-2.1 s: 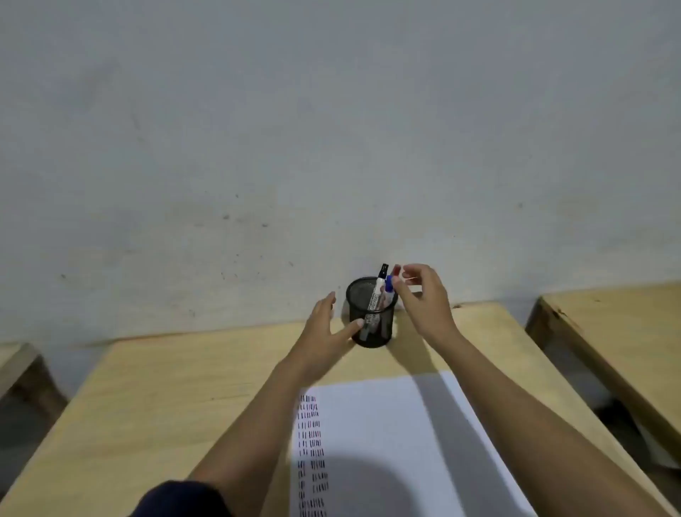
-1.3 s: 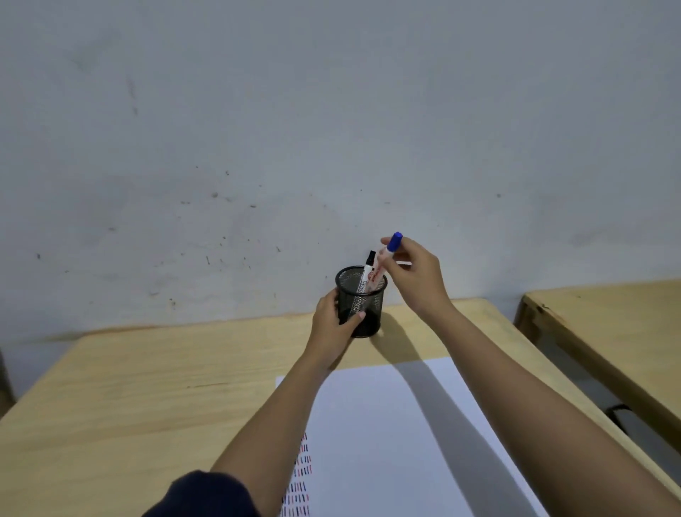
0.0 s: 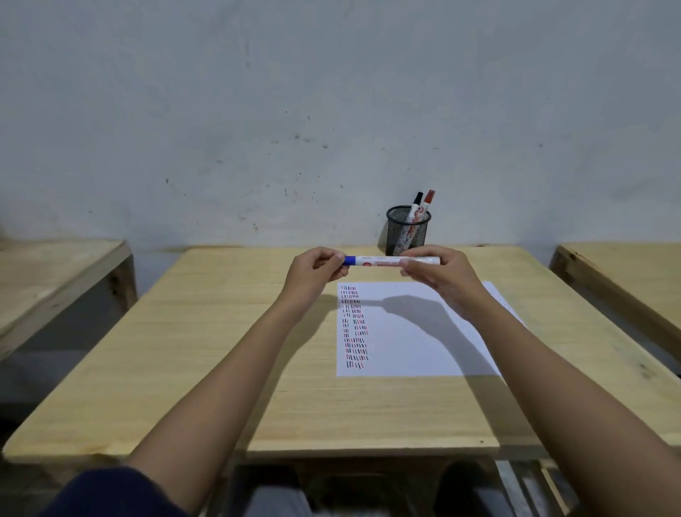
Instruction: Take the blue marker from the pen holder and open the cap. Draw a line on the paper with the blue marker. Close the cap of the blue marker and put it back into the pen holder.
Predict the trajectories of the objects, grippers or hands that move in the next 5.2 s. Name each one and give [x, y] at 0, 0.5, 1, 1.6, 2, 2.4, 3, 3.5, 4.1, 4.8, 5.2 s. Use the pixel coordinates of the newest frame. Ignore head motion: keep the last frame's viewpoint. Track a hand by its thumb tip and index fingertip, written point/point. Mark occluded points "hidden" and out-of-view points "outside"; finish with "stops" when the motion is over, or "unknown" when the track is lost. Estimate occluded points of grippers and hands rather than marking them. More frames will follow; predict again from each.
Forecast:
blue marker: [392, 261] [410, 266] [433, 260] [416, 267] [410, 293] [404, 316] [395, 318] [406, 314] [424, 277] [435, 259] [437, 259]
blue marker cap: [347, 260] [374, 277] [326, 290] [323, 292] [323, 299] [323, 299] [323, 299] [323, 299] [325, 295] [377, 259] [377, 251]
left hand: [341, 255]/[346, 258] [369, 277]/[374, 278] [330, 289]/[329, 296] [327, 300]/[321, 300] [342, 330]/[335, 316] [347, 352]/[347, 329] [347, 353]/[347, 329] [346, 352]/[346, 330] [330, 298]/[329, 295] [380, 259]/[382, 254] [385, 251]/[388, 249]
right hand: [402, 264]/[402, 257] [399, 258]/[395, 267] [421, 251]/[419, 257] [401, 260]/[401, 268] [378, 300]/[391, 294] [372, 325]/[380, 333] [369, 329]/[377, 335] [377, 324]/[385, 333] [396, 272]/[398, 271] [402, 257]/[404, 254] [400, 250]/[402, 248]

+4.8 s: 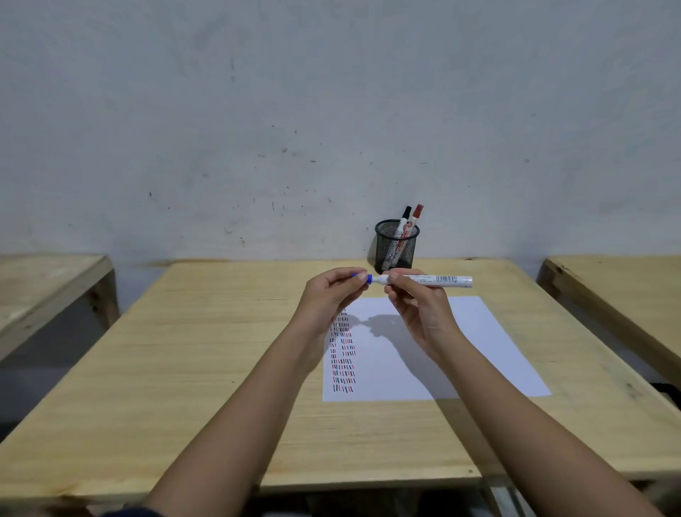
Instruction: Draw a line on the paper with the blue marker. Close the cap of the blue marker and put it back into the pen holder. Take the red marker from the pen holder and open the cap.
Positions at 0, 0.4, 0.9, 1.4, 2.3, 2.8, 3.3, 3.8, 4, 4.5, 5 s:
blue marker: [421, 280] [422, 280] [397, 281] [417, 226] [412, 232] [411, 232] [392, 243] stops
blue marker cap: [364, 278] [363, 271] [361, 245] [429, 188] [417, 207] [417, 210] [376, 220] stops
red marker: [405, 235] [405, 235] [405, 235] [405, 235] [405, 235] [405, 235] [420, 188] [410, 231] [403, 251] [395, 255] [407, 264]
red marker cap: [417, 211] [417, 211] [417, 211] hidden hidden hidden [428, 165] [391, 221] [383, 244] [358, 249] [362, 265]
left hand: [367, 278]/[369, 273] [372, 271]/[374, 268] [367, 245]/[367, 237] [396, 226]/[379, 216] [411, 253]/[392, 237] [410, 253]/[392, 236] [407, 255]/[388, 241] [374, 227]/[375, 222] [375, 246]/[383, 242] [355, 249]/[361, 249] [359, 257]/[367, 264]
right hand: [389, 276]/[391, 273] [387, 270]/[389, 268] [401, 295]/[398, 280] [414, 221]/[420, 213] [408, 224]/[414, 227] [403, 220]/[410, 222] [419, 178]/[426, 172] [402, 232]/[397, 221] [393, 251]/[387, 245] [391, 259]/[389, 257] [397, 256]/[397, 258]

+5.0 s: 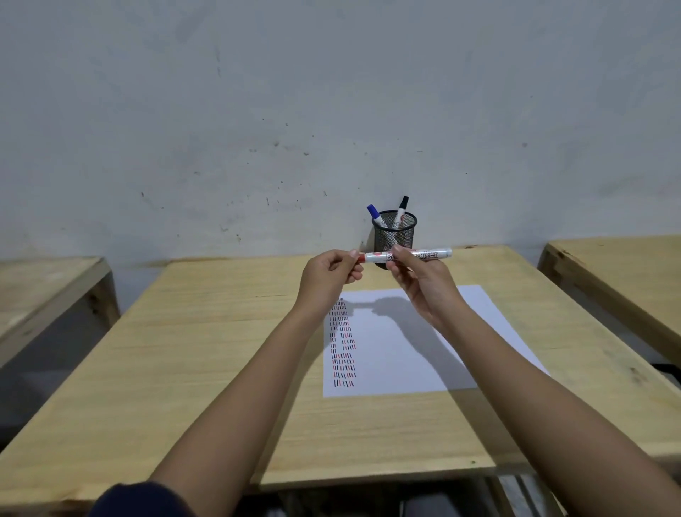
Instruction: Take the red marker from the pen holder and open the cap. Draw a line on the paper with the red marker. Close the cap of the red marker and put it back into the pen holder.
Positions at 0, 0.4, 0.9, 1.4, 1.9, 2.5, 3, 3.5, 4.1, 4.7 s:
red marker: [404, 256] [380, 253] [388, 265] [411, 276] [401, 336] [392, 328] [396, 330] [427, 299] [421, 266] [428, 248]
red marker cap: [359, 258] [328, 259] [306, 298] [307, 303] [308, 308] [308, 308] [308, 308] [308, 308] [325, 284] [374, 250]
left hand: [355, 251]/[363, 257] [323, 255]/[333, 261] [309, 302]/[305, 305] [326, 314]/[319, 298] [341, 366]/[339, 340] [340, 360]/[338, 336] [341, 361]/[339, 336] [330, 347]/[327, 330] [329, 285]/[331, 284] [373, 252]/[374, 246]
right hand: [394, 248]/[394, 250] [368, 253]/[365, 246] [378, 259]/[374, 260] [379, 281]/[388, 281] [368, 352]/[380, 361] [360, 354]/[371, 353] [363, 352]/[375, 356] [391, 293]/[397, 298] [392, 260]/[395, 262] [395, 243]/[400, 244]

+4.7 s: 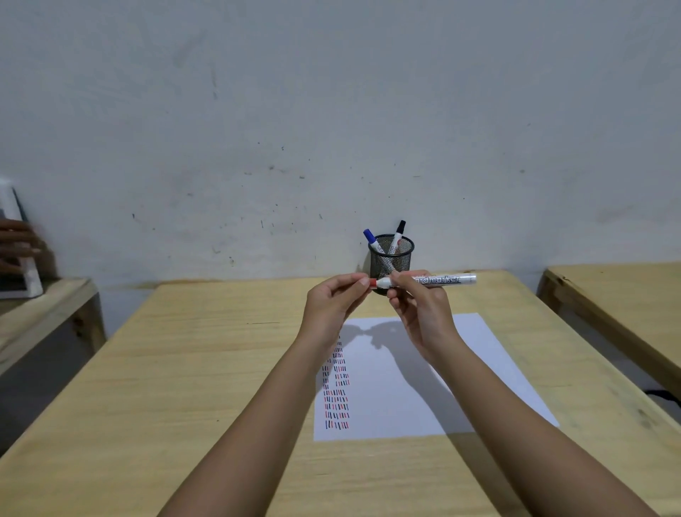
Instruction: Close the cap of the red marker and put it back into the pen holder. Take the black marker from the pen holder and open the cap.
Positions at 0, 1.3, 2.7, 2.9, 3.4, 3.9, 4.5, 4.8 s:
red marker: [426, 280] [399, 260] [403, 245] [395, 251] stops
red marker cap: [369, 282] [391, 217] [411, 221] [395, 241] stops
black marker: [392, 250] [392, 250] [392, 250] [397, 232] [405, 210] [396, 290] [388, 288] [404, 291]
black marker cap: [401, 227] [401, 227] [401, 227] [408, 204] [404, 174] [379, 269] [341, 286] [357, 293]
left hand: [368, 283]/[369, 277] [389, 214]/[388, 208] [399, 275]/[387, 255] [402, 272]/[386, 257] [375, 233]/[375, 232] [376, 258]/[379, 262] [331, 283]/[337, 283] [347, 288]/[354, 292]
right hand: [391, 274]/[396, 276] [393, 262]/[396, 248] [393, 224]/[403, 225] [399, 207]/[405, 204] [399, 186]/[404, 173] [382, 278]/[376, 265] [406, 296]/[408, 294] [395, 283]/[388, 289]

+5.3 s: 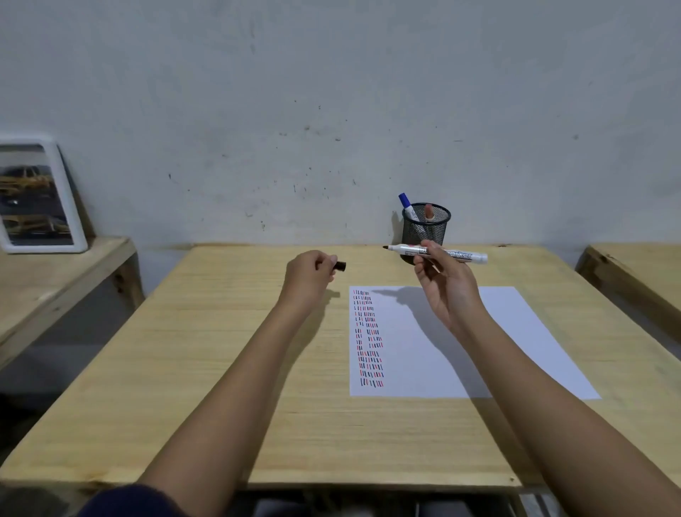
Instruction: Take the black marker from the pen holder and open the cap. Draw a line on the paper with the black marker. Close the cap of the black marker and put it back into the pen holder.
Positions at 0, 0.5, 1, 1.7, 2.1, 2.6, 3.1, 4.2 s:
black marker: [436, 253] [429, 265] [430, 267] [453, 305] [439, 339] [431, 336] [433, 335] [449, 262]
black marker cap: [338, 265] [339, 274] [339, 282] [339, 293] [339, 293] [339, 293] [339, 293] [335, 276]
left hand: [332, 252]/[336, 266] [340, 276]/[332, 287] [345, 277]/[334, 288] [368, 358]/[362, 334] [365, 363]/[355, 329] [365, 362]/[356, 329] [366, 362]/[355, 328] [345, 275]/[350, 278]
right hand: [425, 245]/[421, 243] [417, 256]/[411, 258] [419, 257]/[413, 257] [401, 318]/[417, 319] [392, 357]/[414, 362] [390, 362]/[410, 363] [391, 362]/[413, 364] [416, 258]/[418, 250]

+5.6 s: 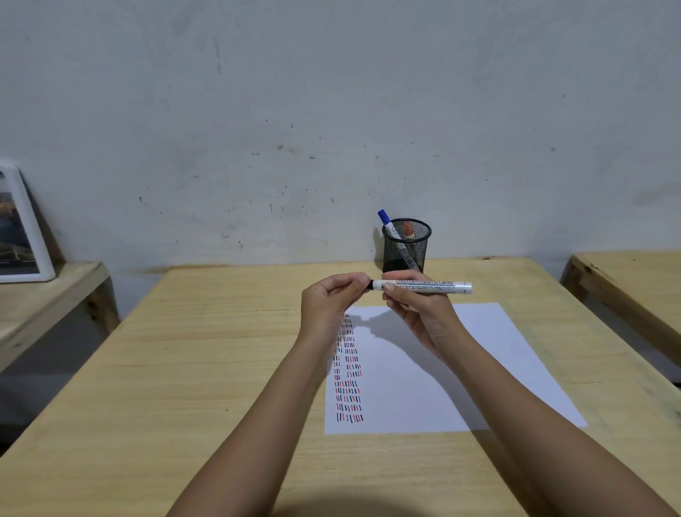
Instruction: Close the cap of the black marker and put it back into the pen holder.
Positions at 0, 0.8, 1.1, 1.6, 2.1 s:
black marker: [419, 287] [411, 276] [455, 216] [422, 209] [416, 219]
black marker cap: [367, 285] [391, 241] [473, 178] [431, 180] [421, 193]
left hand: [370, 279]/[369, 276] [394, 230]/[396, 225] [398, 252]/[385, 239] [418, 256]/[396, 234] [415, 257]/[399, 236]
right hand: [386, 287]/[385, 278] [401, 278]/[402, 266] [445, 219]/[456, 209] [415, 203]/[420, 203] [410, 210]/[411, 203]

